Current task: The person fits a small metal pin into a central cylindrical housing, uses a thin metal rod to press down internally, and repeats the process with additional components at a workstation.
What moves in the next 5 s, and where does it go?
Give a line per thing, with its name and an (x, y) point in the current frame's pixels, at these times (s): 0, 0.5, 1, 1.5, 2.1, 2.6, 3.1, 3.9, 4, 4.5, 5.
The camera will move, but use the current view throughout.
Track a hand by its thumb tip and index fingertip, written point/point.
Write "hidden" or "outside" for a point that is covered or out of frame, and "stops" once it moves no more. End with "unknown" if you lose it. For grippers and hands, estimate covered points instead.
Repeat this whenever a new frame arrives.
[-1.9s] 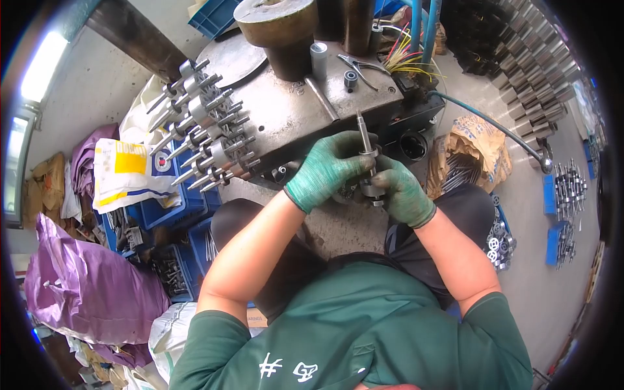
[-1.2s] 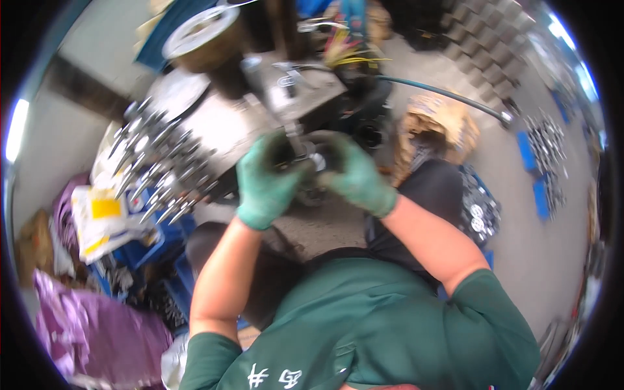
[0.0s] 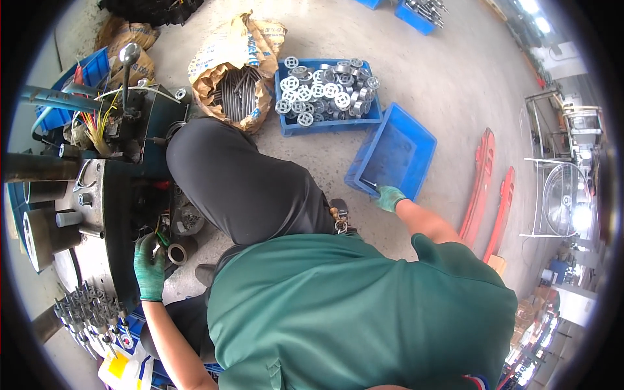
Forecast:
steel rotor shaft with bearing: hidden hidden hidden (90, 325) (92, 267) (99, 244) (102, 240) (58, 264) (28, 258) hidden hidden
blue press lever with ball knob: (127, 80) (127, 80) (127, 80) (127, 80) (127, 80) (127, 80) (127, 80) (127, 80) (127, 80) (127, 80) (108, 112)
empty blue plastic bin: (392, 157) (406, 166) (319, 213) stops
left hand: (159, 251)/(153, 233) (156, 259)/(146, 239) (94, 334)/(91, 326) (87, 334)/(83, 325) (88, 258)/(86, 255) (96, 239)/(96, 244) (99, 234)/(105, 235) (64, 256)/(53, 259) (37, 244)/(32, 246) unknown
right hand: (372, 202)/(378, 189) (382, 159)/(387, 160) (327, 83)/(324, 77) (94, 195)/(88, 187) (101, 184)/(93, 182) (86, 182)/(81, 177) (31, 209)/(27, 202) (72, 211)/(72, 202) (91, 223)/(91, 213) (116, 244)/(110, 235) (114, 125)/(106, 108)

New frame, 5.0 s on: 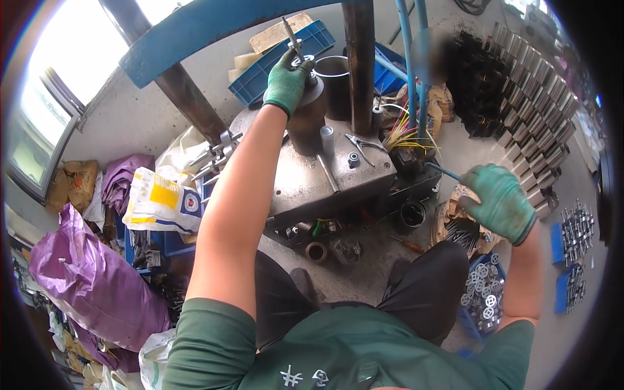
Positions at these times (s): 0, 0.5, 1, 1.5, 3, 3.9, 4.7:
blue press lever with ball knob: (450, 174) (458, 185) (458, 197) (460, 191) (461, 192) (462, 191) (476, 145)
left hand: (314, 62)/(302, 48) (319, 64)/(307, 49) (320, 64)/(307, 46) (320, 62)/(308, 48) (320, 62)/(308, 50) (320, 62)/(317, 58) (319, 64)/(315, 59)
right hand: (464, 203)/(466, 184) (476, 228)/(475, 213) (472, 249)/(472, 244) (478, 239)/(476, 228) (481, 239)/(474, 229) (485, 234)/(478, 226) (511, 80)/(511, 68)

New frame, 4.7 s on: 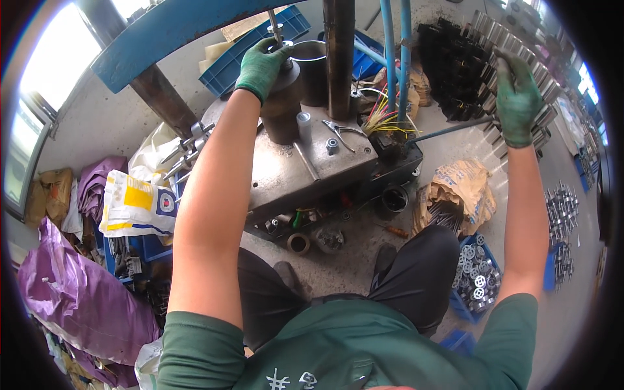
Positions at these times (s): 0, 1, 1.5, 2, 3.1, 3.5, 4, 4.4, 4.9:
steel rotor shaft with bearing: (279, 40) (343, 215) (433, 264) hidden hidden hidden hidden hidden hidden
steel rotor shaft with bearing: hidden hidden hidden hidden (255, 217) (241, 202) (243, 213) (240, 210) (228, 214)
steel rotor shaft with bearing: hidden hidden hidden hidden hidden (262, 217) (247, 221) (247, 218) (252, 216)
blue press lever with ball knob: (458, 128) (446, 162) (460, 168) stops
left hand: (292, 49)/(288, 44) (353, 241)/(357, 211) (349, 255)/(361, 230) (275, 219)/(283, 205) (266, 219)/(264, 216) (259, 203)/(251, 195) (260, 210)/(254, 201) (250, 207)/(246, 196) (230, 212)/(232, 202)
right hand: (497, 64)/(497, 52) (484, 179)/(491, 157) (432, 262)/(430, 250) (476, 291)/(482, 281) (345, 153)/(341, 142) (338, 150)/(341, 142) (308, 89)/(309, 80) (296, 62)/(297, 53) (277, 221)/(278, 219)

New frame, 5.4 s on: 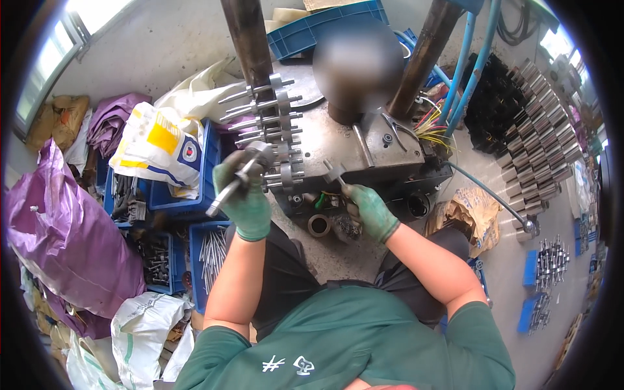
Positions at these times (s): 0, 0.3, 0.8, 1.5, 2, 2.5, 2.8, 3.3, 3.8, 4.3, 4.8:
steel rotor shaft with bearing: (243, 175) (277, 170) (329, 30) (363, 25) (368, 26) stops
blue press lever with ball knob: (490, 192) (490, 192) (490, 192) (478, 180) (477, 183) (477, 185) (474, 192) stops
left hand: (256, 165)/(238, 154) (292, 165)/(263, 132) (359, 66)/(359, 49) (378, 39)/(367, 21) (379, 38)/(372, 22) stops
right hand: (347, 188)/(344, 201) (337, 176)/(332, 189) (358, 194)/(351, 190) (490, 217)/(493, 200) (501, 222)/(497, 206) (499, 225)/(495, 210) (492, 239)/(488, 230) (485, 251)/(485, 245) (490, 245)/(487, 236) stops

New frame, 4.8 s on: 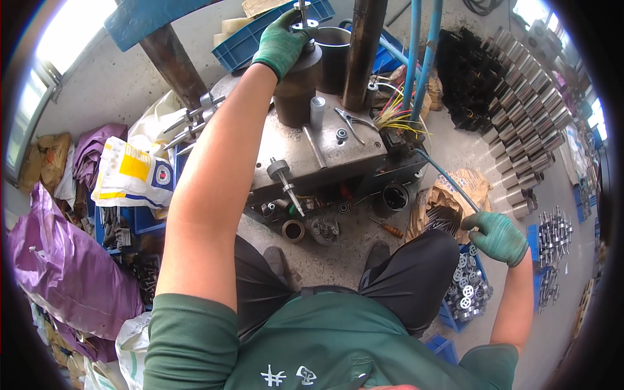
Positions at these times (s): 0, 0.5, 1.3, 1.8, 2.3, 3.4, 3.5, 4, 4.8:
blue press lever with ball knob: (449, 179) (467, 156) (449, 184) (449, 178) (453, 169) (448, 177) stops
left hand: (316, 32)/(305, 17) (314, 26)/(310, 19) (315, 27)/(311, 22) (315, 28)/(310, 23) (314, 28)/(308, 25) (318, 28)/(313, 24) stops
right hand: (475, 234)/(468, 222) (508, 136)/(511, 121) (468, 241)/(464, 231) (475, 230)/(470, 222) (491, 183)/(487, 171) (476, 228)/(470, 217) (474, 232)/(468, 222) (476, 231)/(469, 226) (476, 227)/(469, 220)

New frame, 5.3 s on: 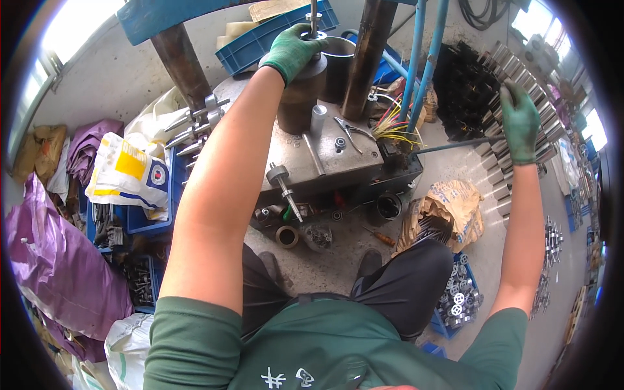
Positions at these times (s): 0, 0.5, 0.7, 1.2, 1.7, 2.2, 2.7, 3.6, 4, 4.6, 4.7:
steel rotor shaft with bearing: (314, 29) (334, 48) (350, 157) (390, 261) (454, 336) hidden hidden hidden hidden hidden hidden
steel rotor shaft with bearing: (285, 189) (285, 189) (285, 189) (285, 189) (279, 194) (290, 199) (304, 190) (324, 190) (323, 193) (280, 76) (282, 32)
blue press lever with ball knob: (461, 143) (462, 148) (458, 176) (474, 198) stops
left hand: (329, 44)/(318, 33) (341, 71)/(332, 47) (364, 192)/(361, 155) (341, 260)/(356, 236) (262, 196)/(279, 182) (275, 195)/(287, 185) (315, 182)/(322, 183) (339, 201)/(336, 188) (336, 204)/(336, 191) (307, 99)/(294, 80) (298, 56)/(288, 31)
right hand: (504, 91)/(506, 84) (499, 100)/(498, 88) (493, 169)/(494, 155) (377, 267)/(375, 248) (466, 306)/(469, 303) (462, 303)/(464, 300) (356, 157)/(353, 145) (320, 55)/(324, 47) (313, 58)/(317, 51) (357, 170)/(364, 168) (347, 180)/(356, 183)

